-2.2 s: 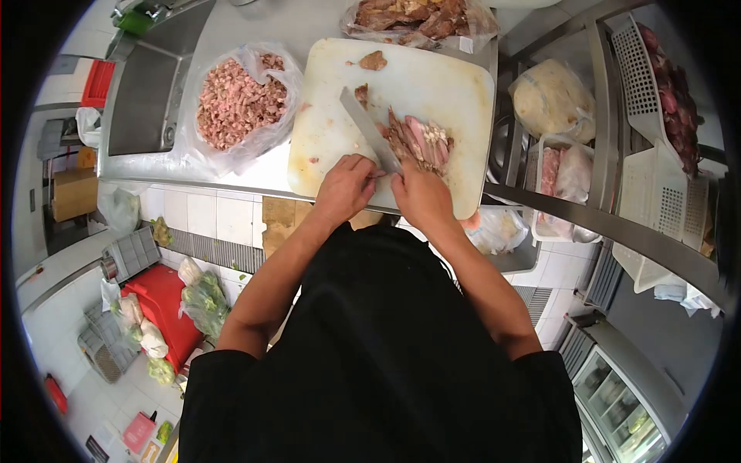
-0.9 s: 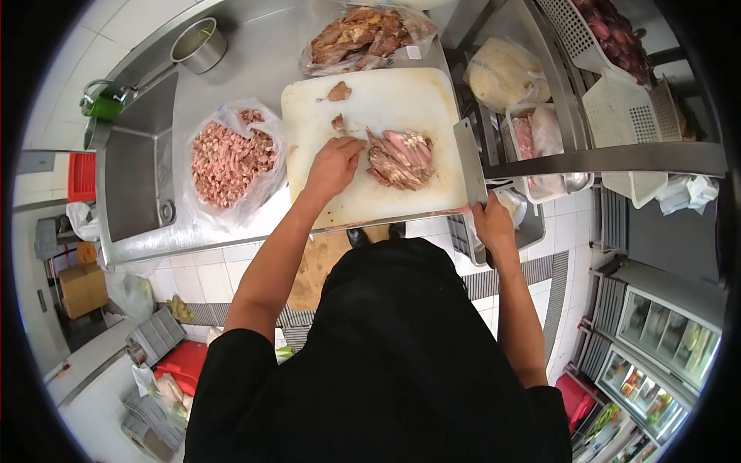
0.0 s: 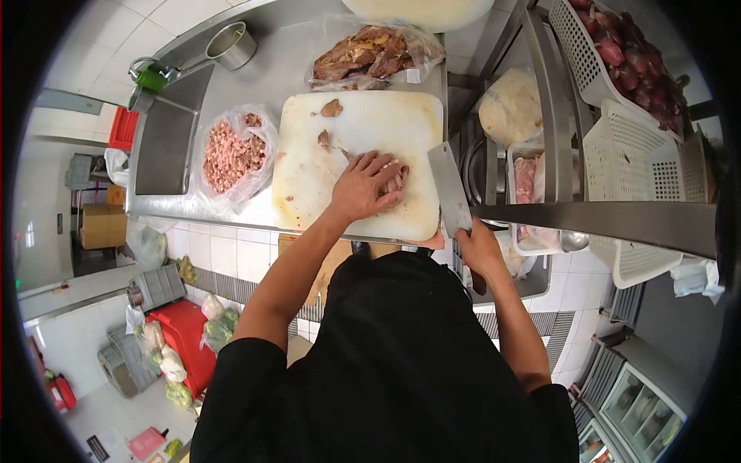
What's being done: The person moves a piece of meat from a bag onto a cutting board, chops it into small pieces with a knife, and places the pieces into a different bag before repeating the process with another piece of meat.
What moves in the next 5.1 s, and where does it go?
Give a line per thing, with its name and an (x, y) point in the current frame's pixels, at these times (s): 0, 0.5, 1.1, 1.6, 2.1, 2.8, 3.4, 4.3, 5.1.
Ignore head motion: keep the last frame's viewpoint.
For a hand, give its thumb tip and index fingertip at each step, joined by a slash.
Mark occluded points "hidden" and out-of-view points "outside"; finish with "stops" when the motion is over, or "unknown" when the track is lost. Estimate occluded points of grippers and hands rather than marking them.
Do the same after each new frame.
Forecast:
steel cleaver: (449, 190) (448, 188) (449, 186) (449, 188) (406, 203) (406, 192) (372, 148) (396, 183) (397, 185)
pile of sliced meat strips: (382, 177) (368, 191) (367, 192) (368, 191) (376, 191) (376, 192) (373, 194) (377, 192) (378, 191)
left hand: (399, 193)/(398, 160) (401, 197)/(393, 171) (324, 150)/(325, 140) (351, 209)/(335, 176) (382, 195)/(379, 163) (378, 182)/(381, 169) (380, 181)/(380, 170) (372, 185)/(371, 171) (374, 180)/(372, 170)
right hand: (460, 227)/(465, 225) (461, 224)/(467, 218) (458, 227)/(465, 222) (454, 226)/(462, 219) (415, 240)/(424, 231) (429, 228)/(440, 225) (398, 178)/(406, 176) (426, 212)/(437, 211) (426, 217)/(437, 216)

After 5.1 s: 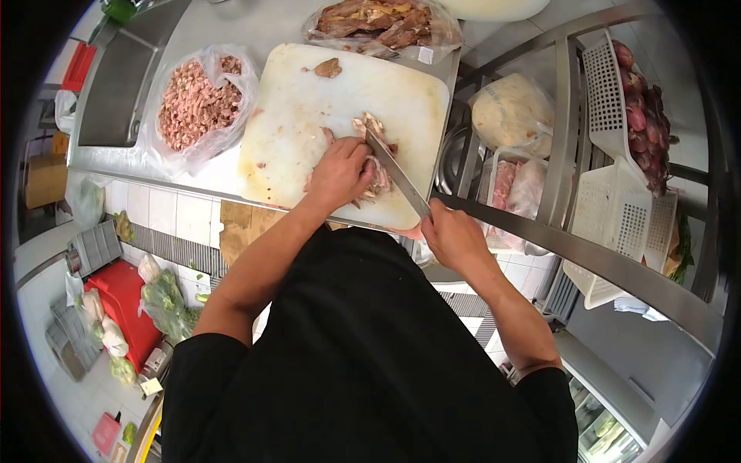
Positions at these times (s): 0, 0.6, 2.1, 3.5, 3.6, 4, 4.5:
steel cleaver: (398, 174) (396, 176) (368, 152) (353, 139) (345, 123) (376, 174) (363, 157)
left hand: (369, 161)/(368, 150) (361, 161)/(361, 150) (359, 164)/(360, 153) (356, 167)/(357, 157) (357, 166)/(359, 156) (344, 169)/(349, 157) (344, 174)/(345, 161)
right hand: (425, 214)/(434, 214) (426, 211)/(435, 210) (394, 193)/(402, 191) (379, 179)/(389, 180) (372, 163)/(382, 162) (410, 208)/(418, 208) (397, 194)/(404, 193)

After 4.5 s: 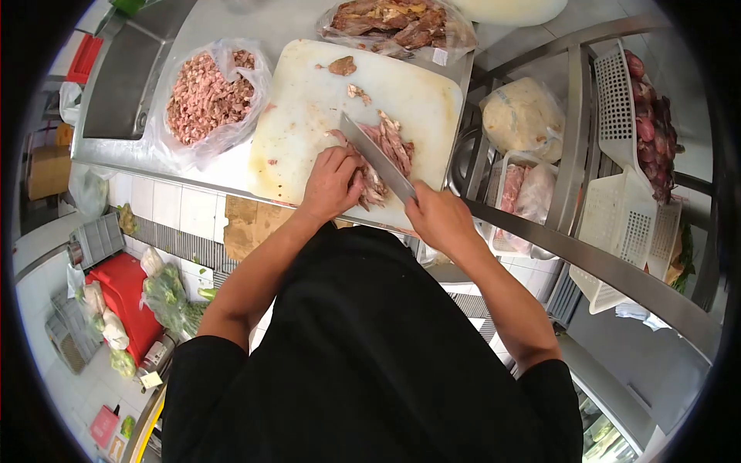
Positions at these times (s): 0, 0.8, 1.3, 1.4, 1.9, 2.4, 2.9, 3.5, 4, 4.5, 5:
steel cleaver: (377, 157) (360, 159) (375, 181) (368, 174) (370, 182) (369, 185) (363, 177) (359, 154) (321, 139) (329, 157) (362, 188)
pile of sliced meat strips: (377, 162) (376, 160) (373, 156) (372, 154) (372, 154) (371, 154) (370, 155) (366, 158) (364, 147) stops
left hand: (357, 173)/(359, 160) (355, 170)/(356, 161) (349, 174)/(350, 163) (349, 174)/(350, 162) (347, 176)/(348, 164) (344, 179)/(345, 168) (341, 178)/(343, 167) (319, 179)/(319, 165) (341, 182)/(338, 172) (338, 185)/(337, 174) (334, 188)/(334, 176)
right hand: (411, 195)/(418, 195) (389, 198)/(396, 195) (407, 216)/(415, 214) (397, 213)/(404, 213) (401, 222)/(408, 220) (402, 222)/(410, 220) (398, 215)/(409, 216) (391, 195)/(400, 194) (358, 175)/(368, 172) (364, 191)/(373, 186) (396, 223)/(406, 220)

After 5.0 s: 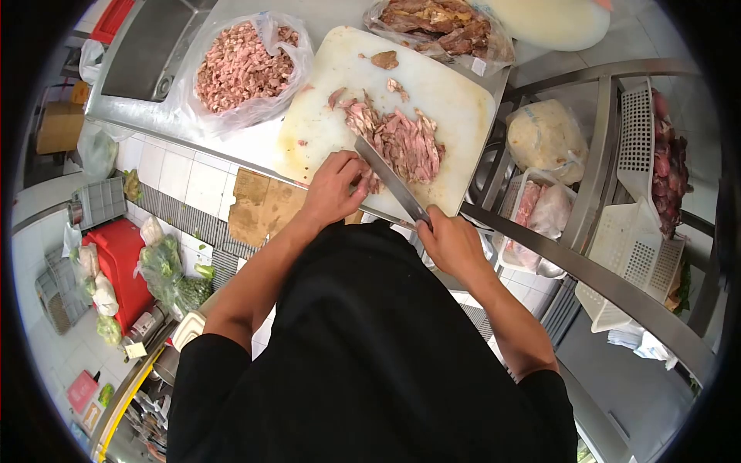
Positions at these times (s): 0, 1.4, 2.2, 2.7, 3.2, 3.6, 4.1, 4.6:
steel cleaver: (393, 182) (376, 178) (363, 130) (470, 179) (390, 135) (471, 139) stops
pile of sliced meat strips: (397, 144) (395, 143) (405, 139) (398, 145) (382, 161) (389, 152) (400, 146) (394, 149)
left hand: (364, 178)/(365, 166) (354, 176)/(360, 171) (331, 146)/(338, 130) (368, 121)/(371, 90) (364, 192)/(384, 143) (390, 179)/(408, 133) (421, 161)/(412, 118) (380, 127)/(357, 96)
right hand: (422, 221)/(432, 220) (407, 215)/(413, 213) (390, 178)/(399, 175) (464, 221)/(470, 222) (424, 181)/(425, 167) (470, 182)/(478, 172) stops

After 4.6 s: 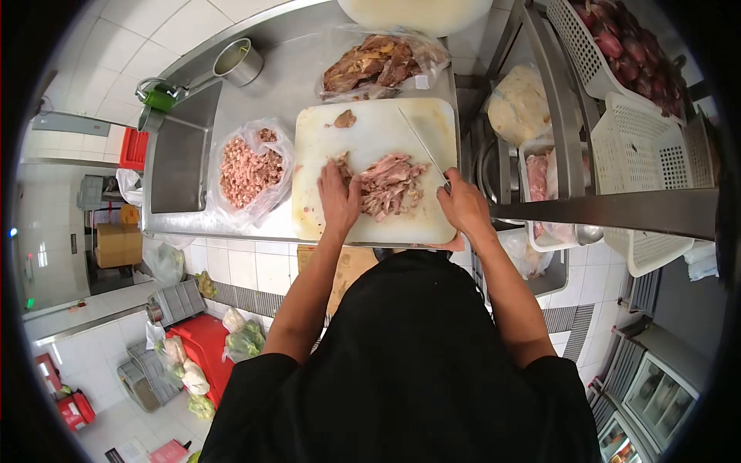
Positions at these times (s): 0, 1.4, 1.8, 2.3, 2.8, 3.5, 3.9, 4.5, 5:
steel cleaver: (425, 147) (431, 145) (431, 144) (431, 142) (433, 141) (427, 160) (437, 181) (394, 132) (390, 144)
left hand: (358, 175)/(333, 158) (418, 205)/(410, 158) (413, 190)/(393, 155) (424, 183)/(402, 144) (403, 185)/(378, 150) (411, 190)/(394, 158) (410, 174)/(405, 160) (408, 174)/(403, 164) (404, 173)/(402, 164)
right hand: (441, 186)/(448, 176) (446, 185)/(452, 176) (447, 183)/(452, 173) (448, 182)/(453, 174) (447, 181)/(456, 172) (447, 199)/(455, 191) (464, 213)/(471, 209) (420, 161)/(427, 158) (421, 174)/(430, 174)

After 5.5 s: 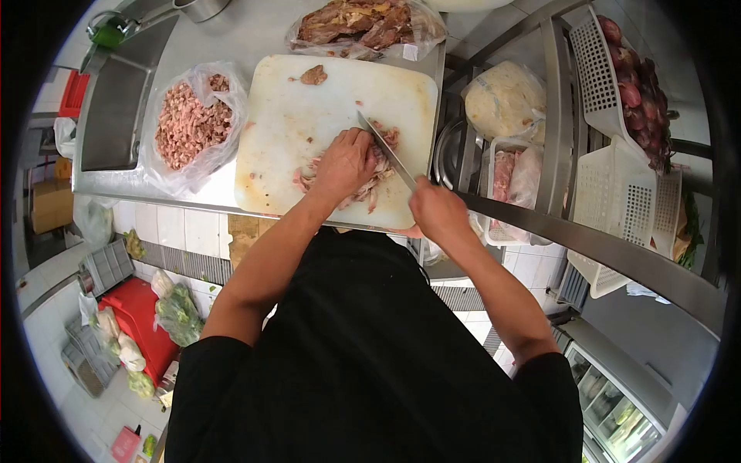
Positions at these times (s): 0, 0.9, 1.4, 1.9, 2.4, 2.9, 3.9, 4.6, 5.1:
steel cleaver: (388, 152) (373, 131) (354, 112) (345, 114) (344, 121) (342, 123) (338, 129) (338, 129) (328, 112)
left hand: (370, 152)/(367, 140) (366, 153)/(362, 141) (363, 153)/(359, 141) (360, 156)/(359, 144) (355, 157)/(354, 147) (352, 158)/(350, 148) (347, 157)/(344, 148) (340, 160)/(337, 149) (350, 175)/(338, 148)
right hand: (415, 192)/(421, 188) (404, 172)/(412, 165) (382, 151)/(390, 146) (379, 151)/(388, 149) (378, 159)/(386, 156) (373, 164)/(382, 161) (369, 168)/(378, 162) (372, 166)/(381, 160) (359, 148)/(366, 143)

